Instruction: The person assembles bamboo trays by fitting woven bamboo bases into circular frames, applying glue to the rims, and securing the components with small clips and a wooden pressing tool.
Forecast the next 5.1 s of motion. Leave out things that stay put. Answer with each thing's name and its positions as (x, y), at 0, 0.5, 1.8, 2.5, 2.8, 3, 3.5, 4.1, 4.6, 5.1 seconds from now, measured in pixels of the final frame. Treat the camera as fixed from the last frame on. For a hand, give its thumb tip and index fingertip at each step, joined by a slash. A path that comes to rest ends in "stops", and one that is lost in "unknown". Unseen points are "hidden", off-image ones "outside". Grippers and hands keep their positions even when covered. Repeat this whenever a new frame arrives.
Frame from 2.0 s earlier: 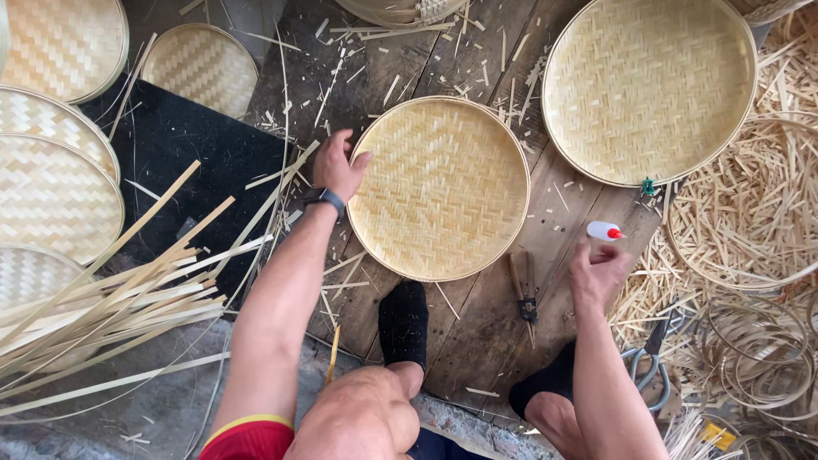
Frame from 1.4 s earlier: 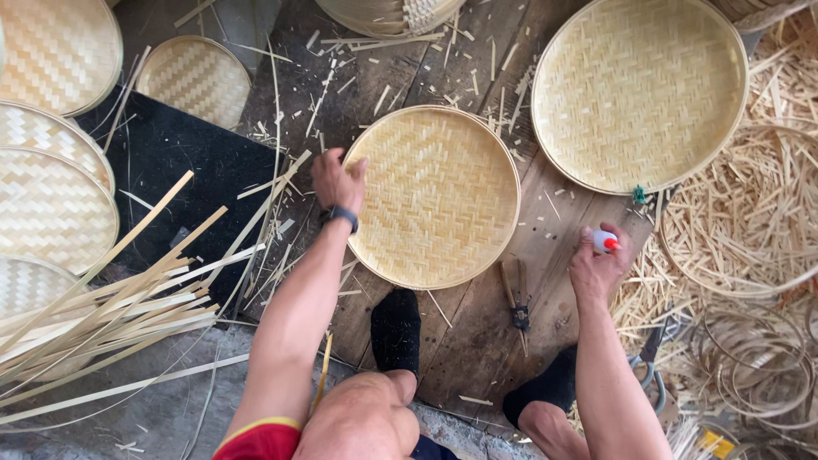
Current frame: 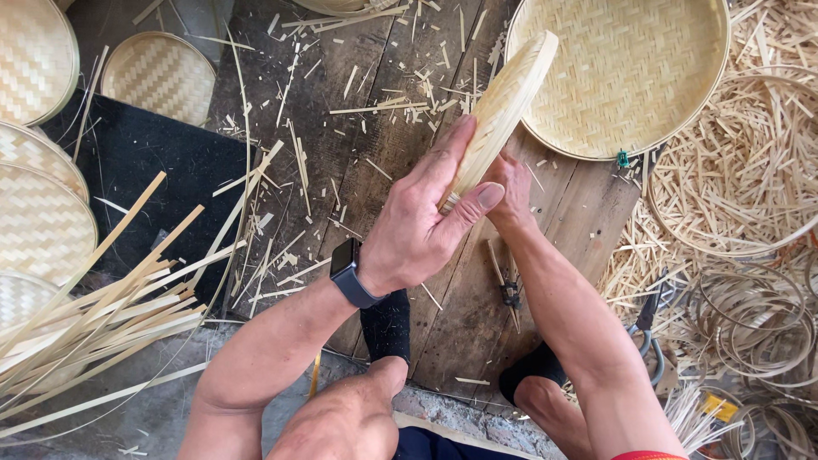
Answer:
round woven bamboo tray: (498, 118) (498, 110) (503, 109) (401, 182) (500, 208) (764, 184) hidden hidden hidden hidden
round woven bamboo tray: (619, 61) (619, 61) (619, 61) (619, 61) (619, 61) (619, 61) (619, 61) (609, 74) (604, 134) (597, 135)
left hand: (490, 198)/(463, 116) (494, 188)/(466, 107) (502, 179)/(473, 100) (270, 166)/(302, 140) (369, 220)/(396, 187) (420, 242)/(432, 218) (511, 146)/(487, 132) (536, 115)/(537, 121) (470, 162)/(485, 153) (432, 162)/(451, 143)
right hand: (469, 176)/(480, 152) (464, 193)/(481, 181) (481, 198)/(490, 193) (570, 235)/(578, 234) (602, 280)/(581, 252) outside outside (648, 175)/(649, 165) (724, 240)/(699, 226) (664, 281)/(629, 274)

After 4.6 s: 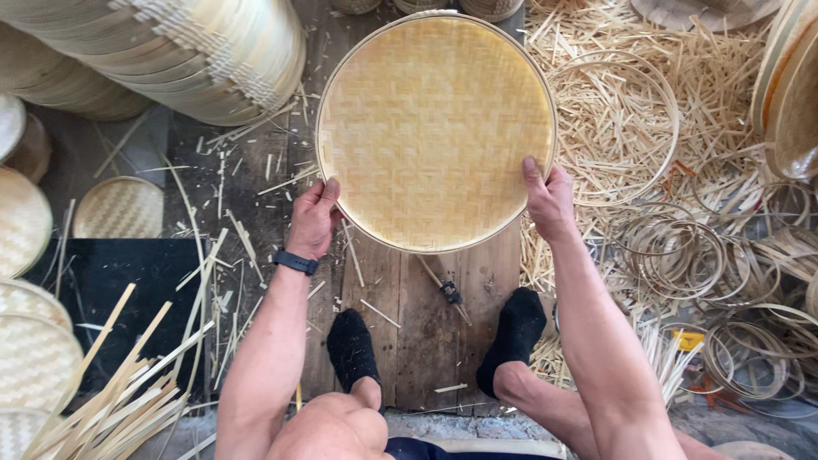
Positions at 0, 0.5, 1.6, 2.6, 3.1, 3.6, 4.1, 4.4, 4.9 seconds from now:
round woven bamboo tray: (436, 132) (427, 134) (460, 145) hidden hidden hidden hidden hidden hidden
round woven bamboo tray: hidden hidden hidden hidden hidden hidden hidden (373, 107) (389, 219)
wooden-handled pressing pliers: (445, 286) (445, 286) (445, 286) (445, 286) (445, 286) (440, 273) (538, 235) (562, 223) (562, 223)
thin bamboo rim hoop: (603, 129) (603, 129) (603, 129) (603, 129) (603, 129) (603, 129) (603, 129) (603, 105) (595, 118)
left hand: (327, 180)/(342, 172) (301, 191)/(323, 177) (343, 210)/(361, 200) (204, 135)/(196, 124) outside unknown
right hand: (529, 161)/(518, 161) (497, 205)/(483, 215) (527, 226)/(510, 229) outside (522, 181)/(514, 189) (439, 289)/(451, 265) (527, 236)/(540, 225) (565, 181)/(574, 175) (566, 183)/(568, 181)

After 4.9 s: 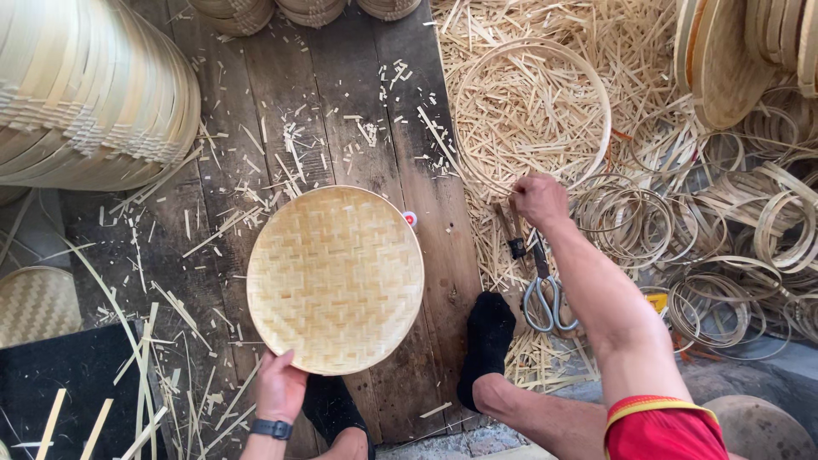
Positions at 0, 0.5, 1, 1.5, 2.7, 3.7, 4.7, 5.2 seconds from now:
round woven bamboo tray: (335, 280) (312, 292) (320, 293) (311, 293) (324, 300) (325, 300) (294, 278) (301, 275)
small green clip: hidden hidden hidden hidden (373, 263) (292, 216) (261, 206) (261, 206)
thin bamboo rim hoop: (533, 115) (494, 123) (289, 309) (281, 298) (288, 304) (278, 304) (256, 287) (262, 284)
left hand: (291, 351)/(288, 329) (298, 370)/(284, 347) (231, 305)/(210, 293) (255, 249)/(260, 233) (287, 237)/(285, 227) (283, 237)/(280, 233) (282, 316)/(274, 289) (297, 373)/(282, 367)
right hand: (515, 194)/(517, 191) (492, 219)/(498, 222) (369, 387)/(367, 385) (330, 309)/(329, 290) (380, 259)/(369, 242) (299, 229)/(293, 206) (355, 365)/(345, 343) (358, 343)/(355, 337)

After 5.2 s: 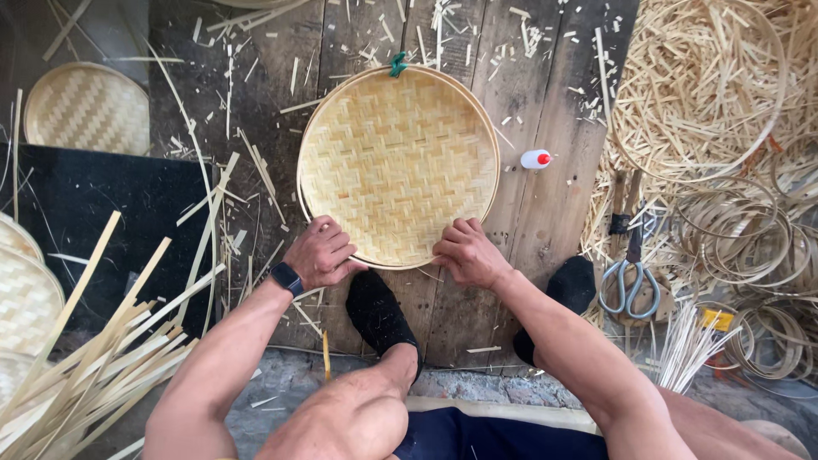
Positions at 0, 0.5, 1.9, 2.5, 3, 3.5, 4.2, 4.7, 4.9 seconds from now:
round woven bamboo tray: (400, 166) (402, 156) (397, 152) (392, 151) (392, 162) (392, 163) (395, 168) (396, 178) (396, 177)
thin bamboo rim hoop: (397, 169) (400, 157) (395, 153) (391, 152) (392, 162) (392, 163) (395, 168) (396, 178) (395, 177)
left hand: (363, 268)/(348, 255) (368, 255)/(348, 251) (369, 254)/(355, 250) (379, 264)/(359, 253) (361, 269)/(337, 250) (364, 266)/(340, 247) (376, 271)/(355, 250) (377, 278)/(355, 262) (379, 277)/(356, 260)
right hand: (439, 261)/(438, 254) (439, 254)/(440, 251) (436, 252)/(437, 245) (437, 253)/(435, 248) (443, 252)/(445, 249) (444, 252)/(444, 248) (408, 160)/(420, 133) (334, 115)/(347, 97) (334, 113)/(351, 95)

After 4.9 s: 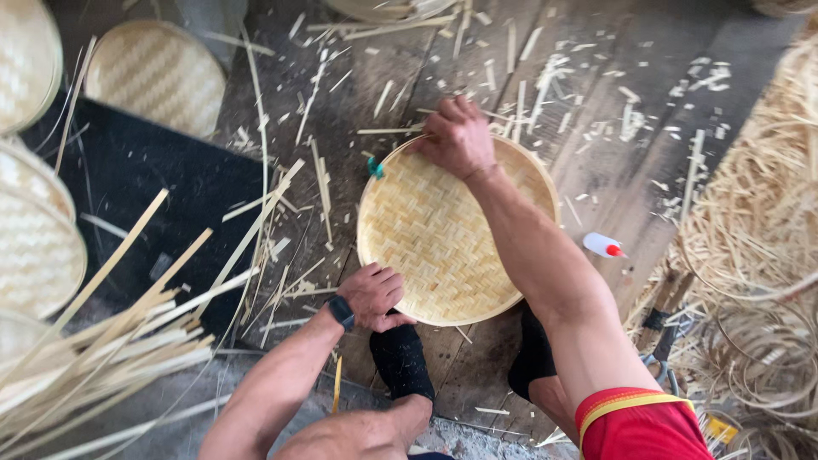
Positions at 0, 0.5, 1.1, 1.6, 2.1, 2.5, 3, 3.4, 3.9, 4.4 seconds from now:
round woven bamboo tray: (458, 227) (455, 226) (452, 227) (455, 224) (452, 224) (451, 223) (447, 215) (451, 210) stops
thin bamboo rim hoop: (458, 227) (455, 226) (452, 227) (455, 224) (452, 224) (451, 223) (447, 215) (451, 210) stops
left hand: (412, 320)/(391, 295) (412, 318)/(390, 295) (413, 317)/(390, 293) (415, 315)/(394, 291) (414, 313)/(394, 291) (420, 317)/(397, 298) (432, 319)/(406, 300) (430, 313)/(409, 296) (431, 314)/(404, 304) (415, 312)/(397, 293)
right hand: (415, 148)/(439, 136) (475, 135)/(501, 140) (503, 146)/(522, 151) (474, 128)/(493, 128) (521, 165)/(538, 156) (539, 202)/(556, 196) (538, 235)/(556, 234) (489, 291)/(497, 276) (472, 306)/(473, 294) (475, 306)/(479, 306)

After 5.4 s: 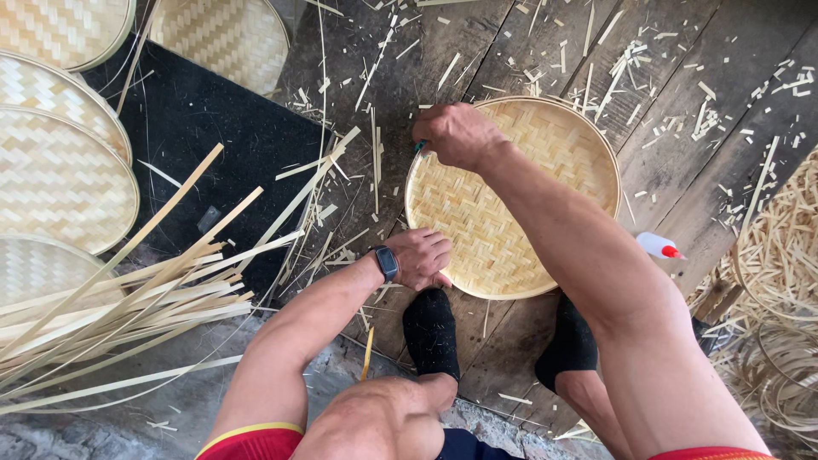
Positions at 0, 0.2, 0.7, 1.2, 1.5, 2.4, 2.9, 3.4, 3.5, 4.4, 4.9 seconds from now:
round woven bamboo tray: (513, 198) (516, 197) (516, 192) (503, 185) (509, 190) (510, 184) (506, 184) (506, 188) stops
small green clip: (421, 146) (434, 130) (435, 149) stops
thin bamboo rim hoop: (513, 198) (516, 197) (516, 192) (503, 185) (509, 190) (510, 184) (506, 184) (506, 188) stops
left hand: (449, 279)/(430, 260) (452, 281)/(429, 260) (456, 280)/(446, 264) (444, 272)/(432, 262) (450, 273)/(437, 262) (449, 268)/(435, 262) (436, 264)/(422, 258) (449, 273)/(439, 261) (449, 273)/(439, 261) (434, 262)/(426, 262) (436, 262)/(426, 258)
right hand: (421, 145)/(427, 140) (428, 131)/(429, 124) (460, 253)/(470, 240) (457, 283)/(463, 278) (461, 285)/(466, 280) (483, 283)/(490, 275) (475, 295)/(477, 289) (469, 291)/(463, 287) (467, 287)/(462, 284) (457, 285)/(452, 279) (455, 281)/(454, 277)

